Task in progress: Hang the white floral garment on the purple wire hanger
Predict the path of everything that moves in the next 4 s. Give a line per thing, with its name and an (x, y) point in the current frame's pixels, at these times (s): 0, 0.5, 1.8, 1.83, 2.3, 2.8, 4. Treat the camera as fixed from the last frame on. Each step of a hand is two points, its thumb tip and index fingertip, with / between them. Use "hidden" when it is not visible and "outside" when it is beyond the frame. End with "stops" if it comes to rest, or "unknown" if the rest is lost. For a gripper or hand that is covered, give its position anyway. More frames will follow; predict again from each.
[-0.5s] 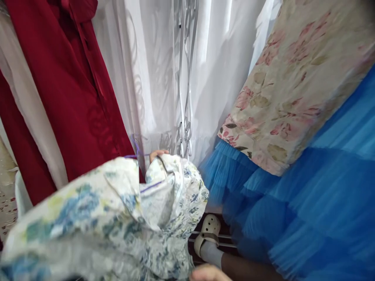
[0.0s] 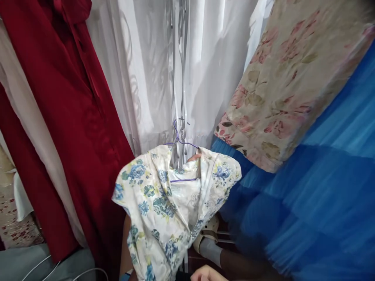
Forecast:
white garment with blue flowers: hidden (174, 207) (178, 200) (177, 204) (174, 205) (173, 195) (205, 223)

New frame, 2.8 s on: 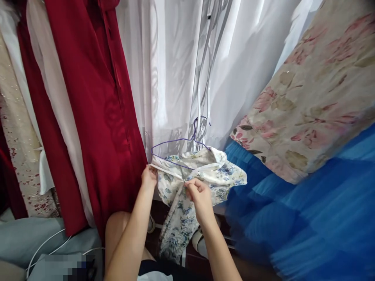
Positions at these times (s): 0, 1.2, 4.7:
white garment with blue flowers: (187, 191) (222, 222) (204, 196)
purple wire hanger: (190, 151) (190, 151) (226, 148)
left hand: (151, 163)/(152, 166) (217, 212)/(212, 218) (160, 166)/(174, 167)
right hand: (188, 183)/(189, 189) (254, 186)/(260, 191) (253, 178)/(260, 155)

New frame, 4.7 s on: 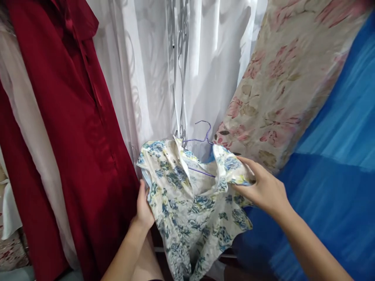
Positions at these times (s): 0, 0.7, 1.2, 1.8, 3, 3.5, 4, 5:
white garment with blue flowers: (190, 207) (183, 214) (196, 210) (186, 204) (201, 212) (226, 230) outside (178, 207)
purple wire hanger: (202, 156) (189, 162) stops
left hand: (144, 182)/(160, 180) (158, 218)/(154, 213) (179, 237)/(177, 231) (187, 254)/(198, 251) (164, 212)/(164, 210) (218, 233)/(211, 215) outside/(193, 243) (139, 172)/(145, 171)
right hand: (232, 180)/(235, 158) (189, 224)/(186, 230) (189, 235)/(193, 251) (198, 169)/(198, 173) (216, 217)/(216, 225) (218, 237)/(208, 234) outside (199, 178)/(208, 186)

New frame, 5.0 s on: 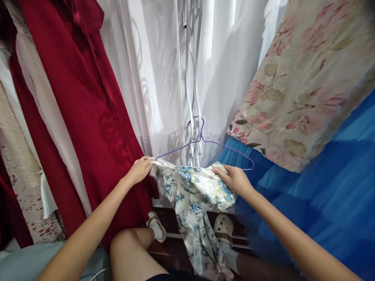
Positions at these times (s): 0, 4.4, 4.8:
white garment with blue flowers: (193, 199) (191, 207) (196, 201)
left hand: (153, 165)/(158, 164) (157, 230)/(161, 227) (206, 236)/(205, 236)
right hand: (215, 170)/(225, 179) (208, 232)/(216, 248) (202, 232)/(210, 248)

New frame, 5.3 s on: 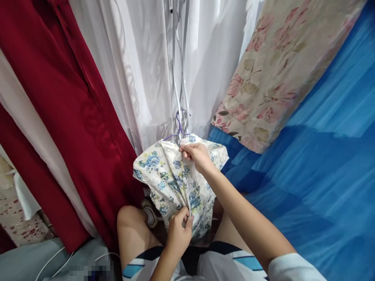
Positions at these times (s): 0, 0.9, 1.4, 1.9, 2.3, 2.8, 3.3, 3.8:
white garment with blue flowers: (182, 183) (184, 182) (188, 186) (181, 173) (195, 186) (202, 228) (223, 188) (189, 188)
left hand: (191, 220)/(191, 226) (195, 219)/(193, 223) (187, 151)/(191, 152) (131, 141)/(135, 142) (161, 170)/(163, 173) (205, 188)/(208, 189) (199, 196)/(196, 206) (168, 184)/(172, 177)
right hand: (182, 146)/(182, 154) (194, 147)/(193, 155) (190, 151)/(190, 158) (184, 172)/(191, 181) (210, 177)/(209, 183) (203, 202)/(198, 210) (232, 142)/(231, 143) (195, 141)/(193, 143)

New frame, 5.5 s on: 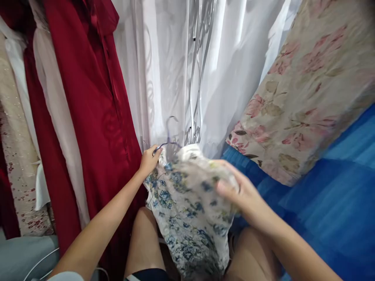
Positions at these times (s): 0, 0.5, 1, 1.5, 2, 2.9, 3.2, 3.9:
white garment with blue flowers: (190, 207) (141, 244) (190, 201) (197, 210) (188, 207) (199, 202) (200, 209) (203, 193)
purple wire hanger: (170, 151) (167, 199) (206, 158) (202, 159) stops
left hand: (162, 150)/(161, 154) (200, 176)/(210, 180) unknown
right hand: (221, 185)/(210, 160) (202, 207)/(210, 173) (237, 183)/(242, 160) (241, 201)/(242, 176) (200, 215)/(201, 229) (205, 162)/(206, 171) (206, 170)/(208, 180) (195, 197)/(201, 204)

